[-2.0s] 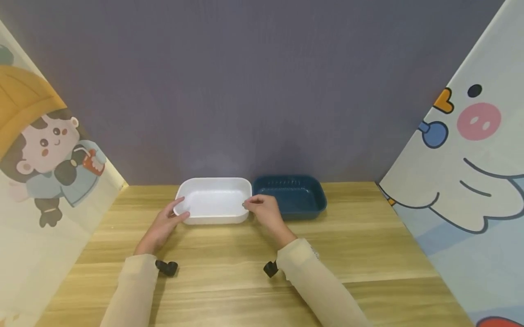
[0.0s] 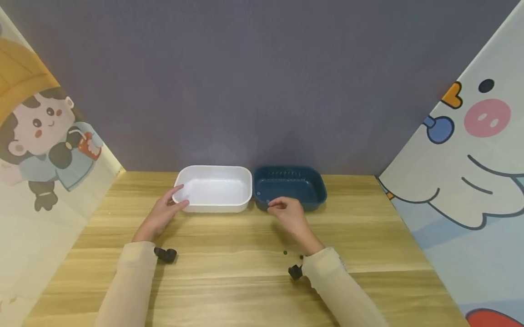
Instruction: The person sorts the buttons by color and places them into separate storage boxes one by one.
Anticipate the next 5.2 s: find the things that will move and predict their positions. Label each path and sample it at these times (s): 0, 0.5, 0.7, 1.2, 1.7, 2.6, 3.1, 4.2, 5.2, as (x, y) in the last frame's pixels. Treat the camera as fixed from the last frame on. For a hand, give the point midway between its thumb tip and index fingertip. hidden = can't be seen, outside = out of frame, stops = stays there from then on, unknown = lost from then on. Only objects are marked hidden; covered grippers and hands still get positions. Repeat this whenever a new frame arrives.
small green button: (285, 253) (285, 253) (283, 250) (279, 244) (275, 237) (269, 227) (262, 215) (236, 205) (236, 205)
right hand: (270, 209) (287, 244) (287, 251) (288, 255) (278, 242) (270, 230) (263, 217) (244, 198) (271, 216)

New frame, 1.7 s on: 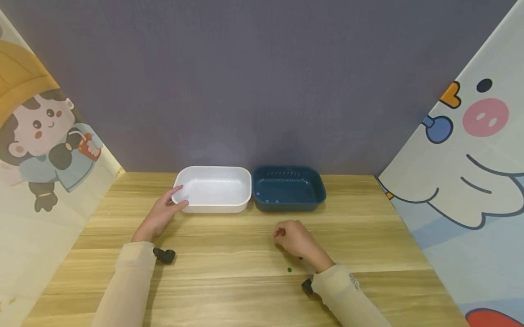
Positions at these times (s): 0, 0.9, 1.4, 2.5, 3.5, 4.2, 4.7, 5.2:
small green button: (274, 237) (268, 227) (261, 215) (235, 205) stops
small green button: (300, 258) (300, 258) (300, 258) (300, 258) (300, 258) hidden hidden (288, 232)
right hand: (277, 242) (269, 230) (262, 217) (243, 198) (270, 216) (305, 257) (307, 257) (289, 234)

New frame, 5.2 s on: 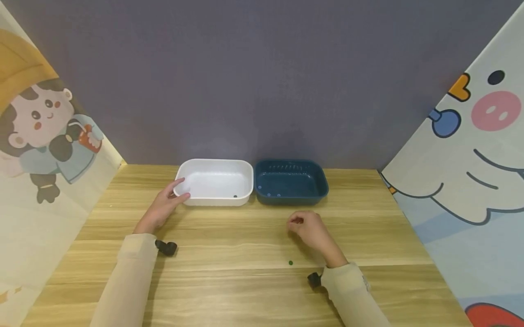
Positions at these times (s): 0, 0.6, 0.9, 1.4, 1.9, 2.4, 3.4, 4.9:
small green button: (288, 224) (280, 209) (275, 202) (261, 193) (249, 188) (238, 197) stops
small green button: (291, 263) (291, 263) (291, 263) (291, 263) (291, 263) (291, 263) (291, 263) (277, 232)
right hand: (290, 227) (283, 208) (277, 204) (263, 195) (251, 188) (251, 187) (293, 251) (278, 237)

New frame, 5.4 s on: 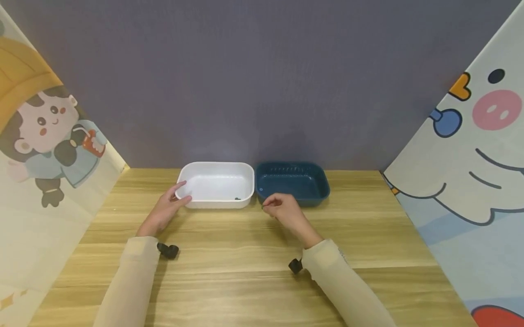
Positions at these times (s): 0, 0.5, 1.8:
small green button: (264, 206) (248, 189) hidden
right hand: (265, 209) (250, 191) (249, 188)

